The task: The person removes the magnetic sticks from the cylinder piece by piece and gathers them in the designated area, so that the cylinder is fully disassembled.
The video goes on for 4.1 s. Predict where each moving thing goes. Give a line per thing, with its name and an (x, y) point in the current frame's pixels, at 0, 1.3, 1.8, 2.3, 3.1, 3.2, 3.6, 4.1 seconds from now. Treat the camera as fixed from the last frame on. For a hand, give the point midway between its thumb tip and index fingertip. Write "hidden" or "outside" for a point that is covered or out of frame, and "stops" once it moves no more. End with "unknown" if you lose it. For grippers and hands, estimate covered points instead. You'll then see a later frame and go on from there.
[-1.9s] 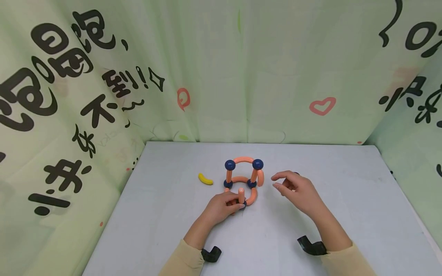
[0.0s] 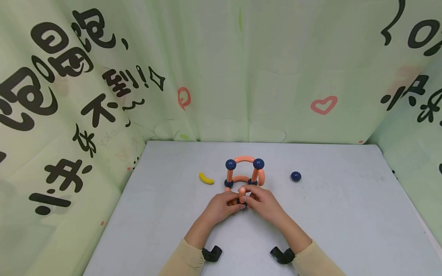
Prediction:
straight pink magnetic stick: (242, 195) (243, 194) (248, 193) (269, 192) (299, 183) (302, 182) (308, 182) (307, 183)
right hand: (246, 193) (246, 192) (251, 191) (272, 188) (303, 174) (306, 172) (312, 171) (310, 173)

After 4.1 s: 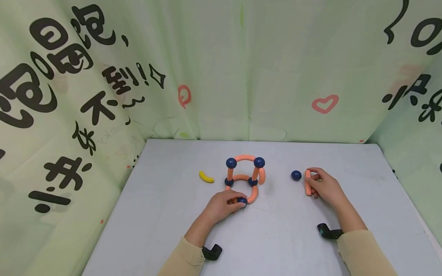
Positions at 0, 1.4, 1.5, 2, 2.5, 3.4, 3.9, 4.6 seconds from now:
curved pink magnetic stick: (262, 176) (262, 176) (262, 176) (262, 176) (262, 176) (262, 177) (260, 181) (255, 186)
dark blue magnetic ball: (259, 163) (259, 163) (259, 163) (259, 163) (259, 163) (260, 163) (263, 168) (262, 174)
left hand: (251, 200) (251, 200) (251, 199) (251, 200) (252, 200) (251, 200) (248, 199) (242, 194)
right hand: (310, 173) (309, 173) (310, 171) (292, 161) (268, 160) (261, 161) (263, 165) (264, 170)

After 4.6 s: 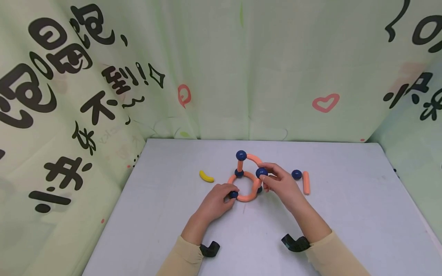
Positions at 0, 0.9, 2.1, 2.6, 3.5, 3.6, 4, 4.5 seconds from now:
curved pink magnetic stick: (256, 186) (249, 187) (248, 187) (247, 185) (246, 185) (245, 185) (235, 186) (220, 184)
left hand: (242, 193) (240, 189) (258, 182) (258, 181) (257, 182) (255, 182) (243, 178) (226, 173)

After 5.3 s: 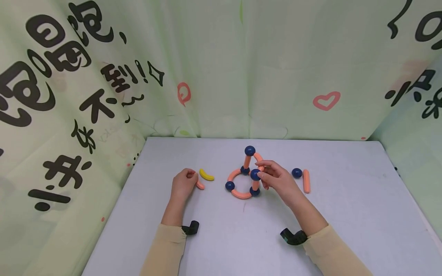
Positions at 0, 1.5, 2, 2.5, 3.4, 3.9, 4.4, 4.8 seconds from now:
left hand: (203, 173) (203, 171) (202, 169) (228, 166) (264, 174) stops
right hand: (262, 168) (262, 168) (263, 167) (262, 168) (264, 165) (265, 152) (259, 151) (258, 152)

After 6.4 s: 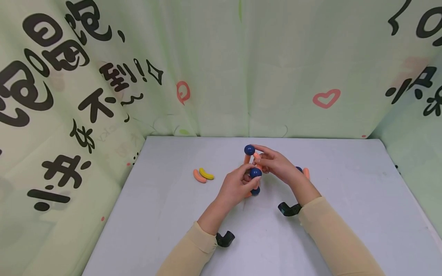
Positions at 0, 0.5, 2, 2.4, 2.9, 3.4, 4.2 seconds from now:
dark blue magnetic ball: (256, 173) (255, 173) (257, 172) (248, 167) (214, 155) (195, 160) (198, 162)
left hand: (265, 173) (264, 173) (265, 170) (256, 164) (223, 153) (204, 158) (203, 160)

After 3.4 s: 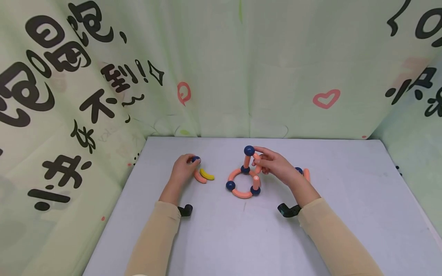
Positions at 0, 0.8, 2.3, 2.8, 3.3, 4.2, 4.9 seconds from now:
left hand: (204, 158) (204, 161) (259, 175) (264, 188) stops

